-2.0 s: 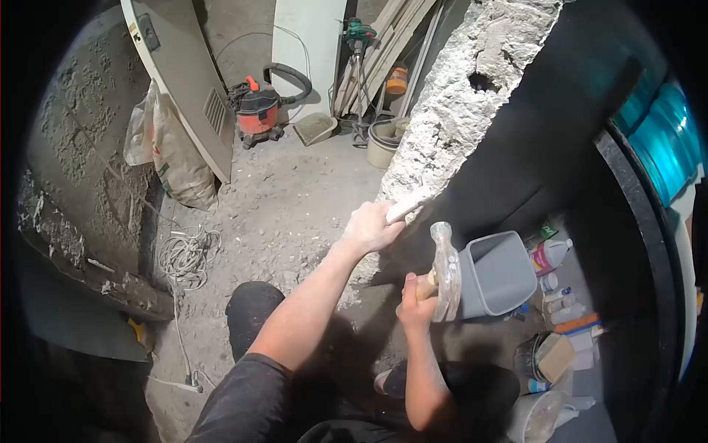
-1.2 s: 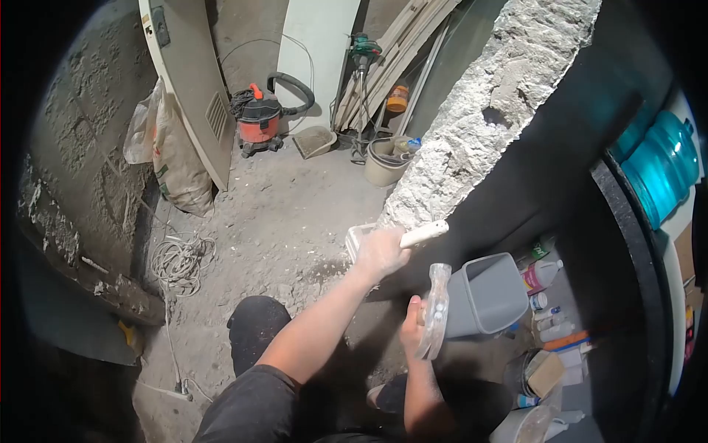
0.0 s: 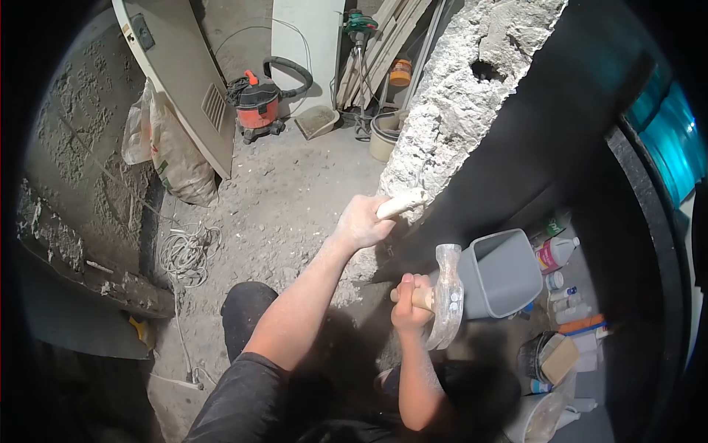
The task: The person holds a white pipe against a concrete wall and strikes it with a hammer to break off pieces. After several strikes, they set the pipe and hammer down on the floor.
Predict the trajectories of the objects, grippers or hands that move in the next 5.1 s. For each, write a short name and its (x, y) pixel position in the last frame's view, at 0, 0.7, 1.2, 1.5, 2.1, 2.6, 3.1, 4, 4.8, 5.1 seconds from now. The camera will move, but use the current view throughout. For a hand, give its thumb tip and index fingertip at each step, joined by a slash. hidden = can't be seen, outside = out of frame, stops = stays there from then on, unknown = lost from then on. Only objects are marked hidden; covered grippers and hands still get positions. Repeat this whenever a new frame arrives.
white pipe with a nail: (394, 207) (391, 198) (396, 197) (400, 226) (397, 202) (375, 172) (380, 162) (379, 170) (390, 177) (396, 175)
wooden-handled claw hammer: (426, 298) (397, 273) (426, 284) (429, 294) (429, 274) (491, 208) (433, 70) (436, 139) (506, 152) (470, 204)
left hand: (391, 219)/(392, 214) (394, 216)/(391, 215) (390, 212)/(389, 211) (390, 236)/(388, 230) (400, 221)/(388, 226) (376, 178)/(377, 185) (379, 171)/(375, 177) (383, 181)/(369, 189) (396, 188)/(384, 187) (399, 189)/(385, 185)
right hand: (408, 276)/(405, 291) (393, 280)/(403, 278) (407, 274)/(416, 265) (413, 276)/(414, 279) (403, 277)/(408, 284) (491, 238)/(492, 232) (448, 99)/(468, 107) (449, 167)/(469, 170) (508, 193)/(518, 171) (474, 230)/(488, 230)

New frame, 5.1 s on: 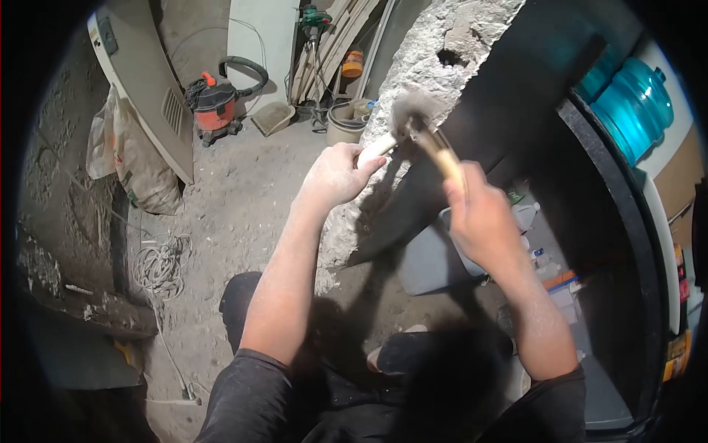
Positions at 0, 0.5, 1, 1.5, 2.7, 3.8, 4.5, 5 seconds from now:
white pipe with a nail: (375, 150) (306, 106) (324, 137) (317, 171) (333, 128) (366, 120) (365, 125) (363, 133)
wooden-handled claw hammer: (447, 164) (520, 193) (375, 305) (356, 311) (403, 299) (467, 78) (432, 19) (420, 56)
left hand: (381, 161)/(364, 161) (313, 121)/(321, 127) (344, 143)/(339, 144) (328, 186)/(313, 166) (332, 141)/(338, 144) (368, 130)/(362, 115) (367, 137)/(363, 132) (367, 140)/(361, 137)
right hand: (453, 185)/(464, 184) (485, 215)/(485, 207) (361, 302)/(365, 311) (352, 315)/(352, 319) (401, 310)/(397, 309) (489, 103)/(489, 95) (441, 61)/(469, 59) (440, 97)/(465, 94)

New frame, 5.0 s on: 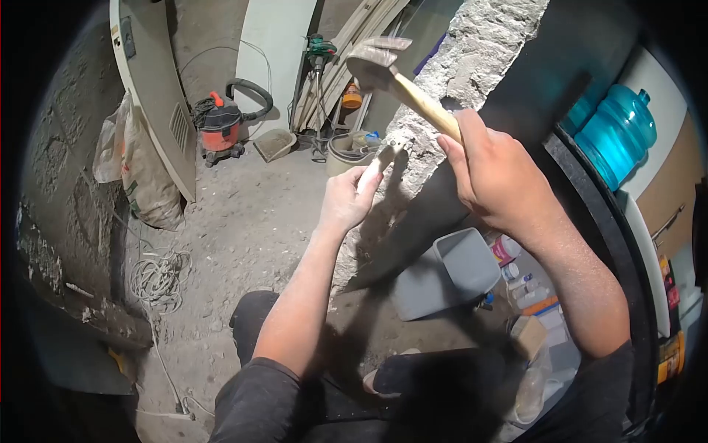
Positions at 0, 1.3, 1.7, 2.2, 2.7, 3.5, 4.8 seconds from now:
white pipe with a nail: (375, 169) (376, 151) (371, 164) (374, 159) stops
wooden-handled claw hammer: (434, 113) (478, 108) (439, 119) (442, 112) (469, 105) (445, 156) (455, 149)
left hand: (379, 176)/(372, 172) (380, 161)/(371, 154) (380, 169)/(373, 161) (381, 164)/(372, 161) (382, 159)/(372, 156) (383, 164)/(371, 161) (382, 166)/(370, 162)
right hand: (447, 148)/(466, 145) (481, 132)/(491, 134) (450, 152)/(466, 147) (447, 138)/(464, 134) (463, 130)/(478, 129) (453, 176)/(465, 175) (452, 170)/(466, 170)

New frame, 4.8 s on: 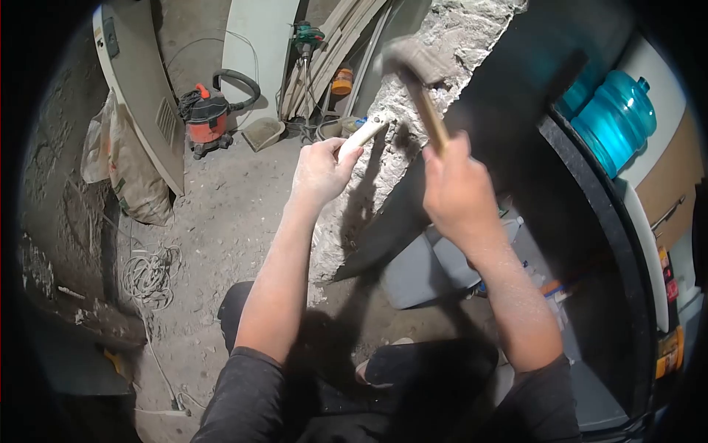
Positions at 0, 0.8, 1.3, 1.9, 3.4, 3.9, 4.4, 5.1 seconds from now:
white pipe with a nail: (356, 141) (349, 148) (340, 145) (358, 143) (350, 137) (357, 151) stops
wooden-handled claw hammer: (435, 127) (426, 126) (457, 142) (480, 101) (447, 106) (409, 115) (399, 124) (400, 110)
left hand: (360, 150)/(348, 146) (352, 157)/(347, 157) (341, 156)/(344, 163) (363, 152)/(358, 149) (354, 144)/(350, 148) (365, 156)/(358, 158) (361, 157)/(362, 176) (360, 159)/(354, 162)
right hand: (432, 151)/(448, 151) (423, 156)/(441, 150) (455, 161)/(464, 162) (467, 138)/(476, 125) (449, 131)/(456, 124) (429, 131)/(447, 123) (414, 137)/(433, 129) (421, 139)/(437, 129)

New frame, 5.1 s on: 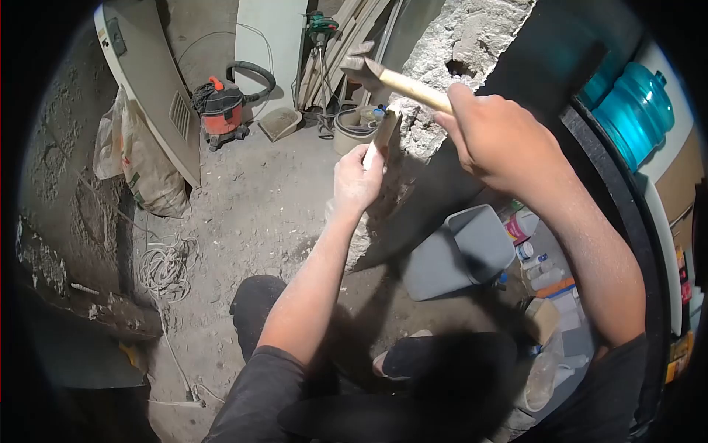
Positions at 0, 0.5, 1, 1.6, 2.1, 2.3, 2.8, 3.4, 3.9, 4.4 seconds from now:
white pipe with a nail: (379, 138) (384, 138) (385, 141) (327, 124) (369, 178) (411, 193) (431, 181) (416, 168) (331, 135) (357, 136)
wooden-handled claw hammer: (426, 95) (411, 55) (413, 66) (446, 157) (434, 285) (455, 273) (478, 260) (444, 261) (423, 299) (408, 316)
left hand: (383, 147)/(376, 150) (388, 150)/(379, 158) (389, 149)/(383, 159) (339, 137)/(345, 142) (374, 196)/(364, 174) (411, 207)/(406, 185) (420, 196)/(421, 178) (408, 183)/(403, 176) (342, 145)/(338, 147) (362, 149)/(358, 141)
right hand: (449, 126)/(465, 115) (428, 96)/(445, 84) (430, 97)/(452, 88) (449, 175)/(461, 171) (420, 289)/(422, 292) (443, 276)/(445, 279) (463, 240)/(460, 254) (429, 253)/(430, 261) (410, 297)/(414, 303) (399, 309)/(401, 312)

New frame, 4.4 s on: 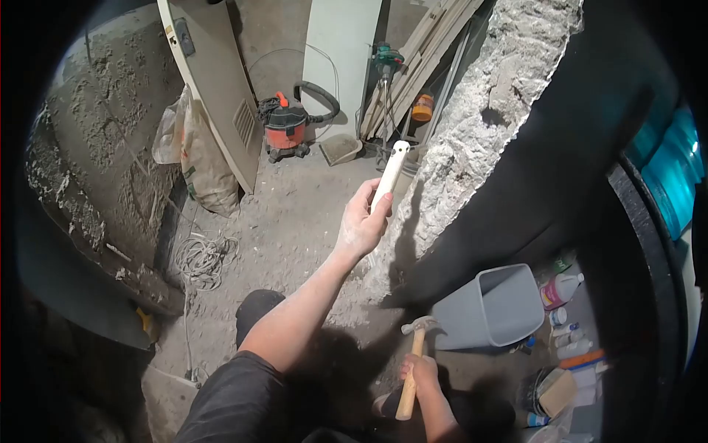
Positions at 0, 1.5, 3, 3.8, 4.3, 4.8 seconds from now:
white pipe with a nail: (387, 181) (395, 183) (294, 155) (283, 155) (288, 158) (297, 159)
wooden-handled claw hammer: (414, 363) (412, 368) (407, 317) (413, 259) (418, 238) (440, 229)
left hand: (388, 194)/(388, 185) (399, 202)/(397, 190) (302, 161)/(309, 169) (290, 163)/(297, 175) (295, 165)/(300, 177) (303, 170)/(307, 181)
right hand: (407, 355)/(408, 358) (406, 354)/(405, 359) (406, 331)/(420, 321) (410, 271)/(437, 278) (416, 254)/(441, 262) (433, 246)/(445, 263)

